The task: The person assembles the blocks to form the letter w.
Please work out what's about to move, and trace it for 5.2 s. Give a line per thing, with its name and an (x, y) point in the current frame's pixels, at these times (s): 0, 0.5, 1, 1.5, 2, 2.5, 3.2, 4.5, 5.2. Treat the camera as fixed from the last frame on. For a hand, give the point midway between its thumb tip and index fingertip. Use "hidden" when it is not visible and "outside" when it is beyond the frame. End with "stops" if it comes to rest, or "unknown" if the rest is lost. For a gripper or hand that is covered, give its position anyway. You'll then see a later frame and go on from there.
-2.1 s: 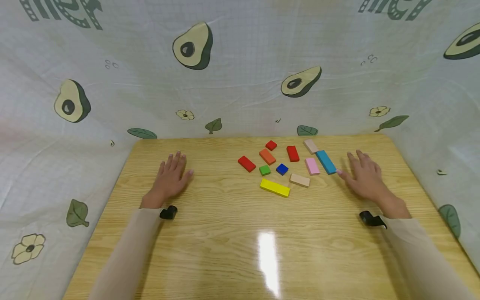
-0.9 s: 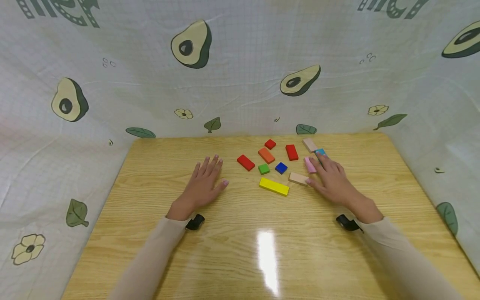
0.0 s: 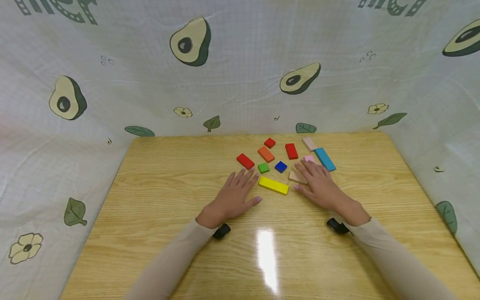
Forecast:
long yellow block: (274, 186) (274, 186) (274, 186) (274, 189) (271, 190) (270, 188) (266, 190) (202, 187) (198, 191)

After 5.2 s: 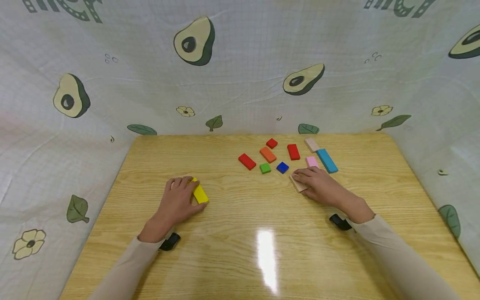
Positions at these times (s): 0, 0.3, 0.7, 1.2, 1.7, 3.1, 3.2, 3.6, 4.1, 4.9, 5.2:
plain wooden block: (299, 183) (298, 183) (298, 183) (298, 183) (286, 182) (218, 177) (216, 175) (205, 173) (199, 171) (194, 174) (194, 174)
right hand: (300, 185) (300, 185) (300, 185) (299, 185) (288, 184) (215, 178) (213, 177) (202, 174) (194, 171) (190, 174) (196, 175)

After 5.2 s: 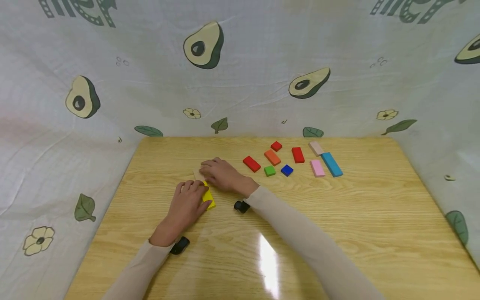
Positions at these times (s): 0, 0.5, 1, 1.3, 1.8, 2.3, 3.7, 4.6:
small green square block: (269, 171) (269, 171) (269, 171) (269, 171) (270, 171) (270, 172) (242, 197) (225, 207)
right hand: (201, 176) (229, 177) (261, 173) (270, 172) (272, 173) (271, 175) (240, 199) (223, 210)

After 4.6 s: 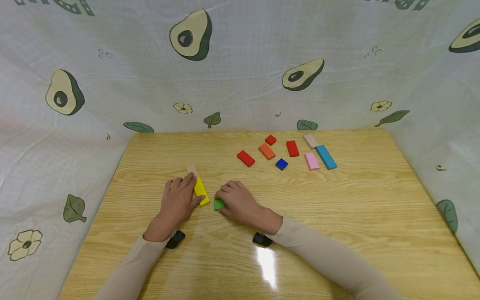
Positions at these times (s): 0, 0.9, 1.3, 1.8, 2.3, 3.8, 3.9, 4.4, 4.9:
red rectangular block: (246, 158) (246, 158) (246, 158) (246, 158) (245, 159) (228, 188) stops
right hand: (217, 207) (217, 199) (240, 170) (250, 158) (247, 158) (226, 190) (225, 190) (223, 193) (223, 194)

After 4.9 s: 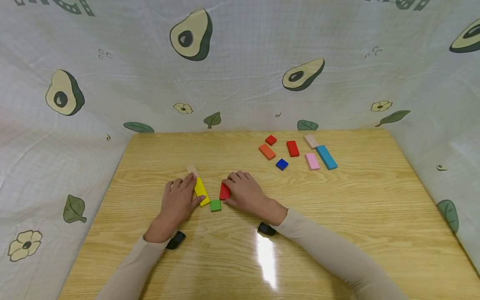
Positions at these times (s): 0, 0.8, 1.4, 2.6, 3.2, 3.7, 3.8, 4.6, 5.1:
orange rectangular block: (267, 152) (267, 152) (266, 152) (264, 154) (263, 153) (263, 154) (263, 154) (258, 160) (246, 164)
right hand: (223, 194) (250, 168) (267, 158) (267, 155) (266, 153) (264, 154) (264, 154) (259, 160) (245, 165)

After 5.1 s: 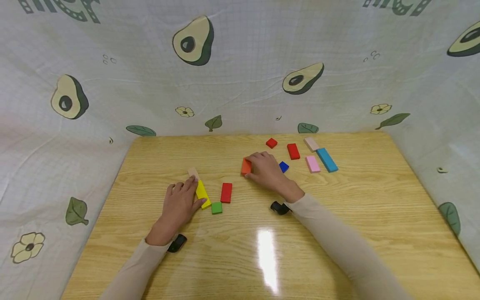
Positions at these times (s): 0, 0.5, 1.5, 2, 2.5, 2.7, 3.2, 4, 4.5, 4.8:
orange rectangular block: (247, 167) (237, 170) (230, 171) stops
left hand: (200, 192) (200, 192) (200, 192) (200, 192) (200, 192) (200, 192) (200, 191) (212, 191) (229, 186) (231, 188)
right hand: (246, 168) (236, 172) (229, 173) (228, 173) (227, 174) (228, 175) (235, 172) (273, 165) (283, 167) (282, 168)

